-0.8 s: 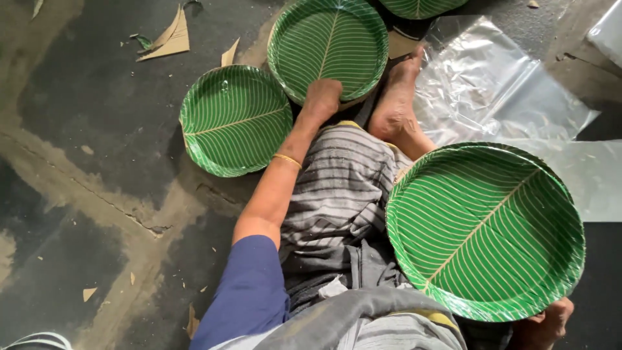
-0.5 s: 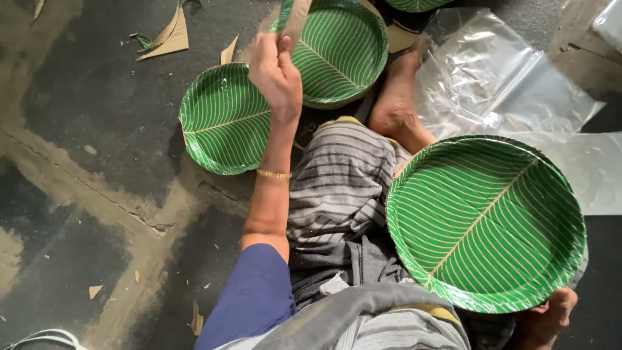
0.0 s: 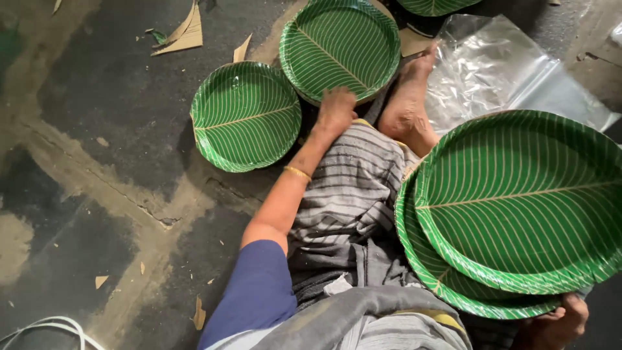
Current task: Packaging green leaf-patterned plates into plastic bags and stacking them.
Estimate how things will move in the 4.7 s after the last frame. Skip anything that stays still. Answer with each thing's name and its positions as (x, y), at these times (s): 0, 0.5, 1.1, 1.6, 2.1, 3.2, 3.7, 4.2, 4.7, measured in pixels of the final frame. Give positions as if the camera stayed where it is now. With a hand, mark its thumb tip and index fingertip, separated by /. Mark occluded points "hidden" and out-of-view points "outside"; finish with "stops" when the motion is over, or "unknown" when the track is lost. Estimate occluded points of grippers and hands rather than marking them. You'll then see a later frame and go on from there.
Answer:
stack of green leaf-patterned plates: (491, 243) (490, 246) (491, 248) (487, 239) (487, 237) (573, 238) (528, 213) (533, 217) (536, 219)
green leaf-patterned plate: (339, 50) (344, 48) (252, 112) (256, 120) stops
small batch of green leaf-patterned plates: hidden hidden (348, 51) (347, 51) (354, 49) (542, 198) (492, 190) (450, 169) (507, 196)
left hand: (356, 115)/(353, 103) (346, 106)/(348, 101) (317, 115)/(301, 104) (341, 96)/(340, 95) (337, 88)/(340, 87) (503, 261)/(517, 254) (473, 240)/(480, 231) (405, 180)/(414, 169) (483, 251)/(493, 233)
right hand: (568, 303)/(552, 300) (605, 301)/(595, 316) outside/(605, 315) (567, 301)/(549, 294) (568, 302)/(552, 300) (586, 250)/(577, 222) (503, 237)/(537, 204) (538, 232)/(553, 205) (514, 236)/(540, 210)

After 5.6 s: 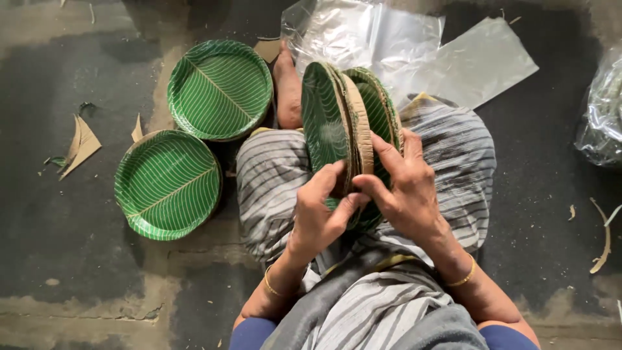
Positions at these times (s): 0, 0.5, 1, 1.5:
small batch of green leaf-patterned plates: (332, 131) (334, 138) (335, 139) (290, 140)
left hand: (362, 195)/(347, 163) (354, 195)/(348, 172) (354, 194)/(352, 175) (281, 183)/(279, 164)
right hand: (357, 176)/(371, 132) (360, 179)/(372, 136) (364, 178)/(370, 136) (383, 171)/(383, 132)

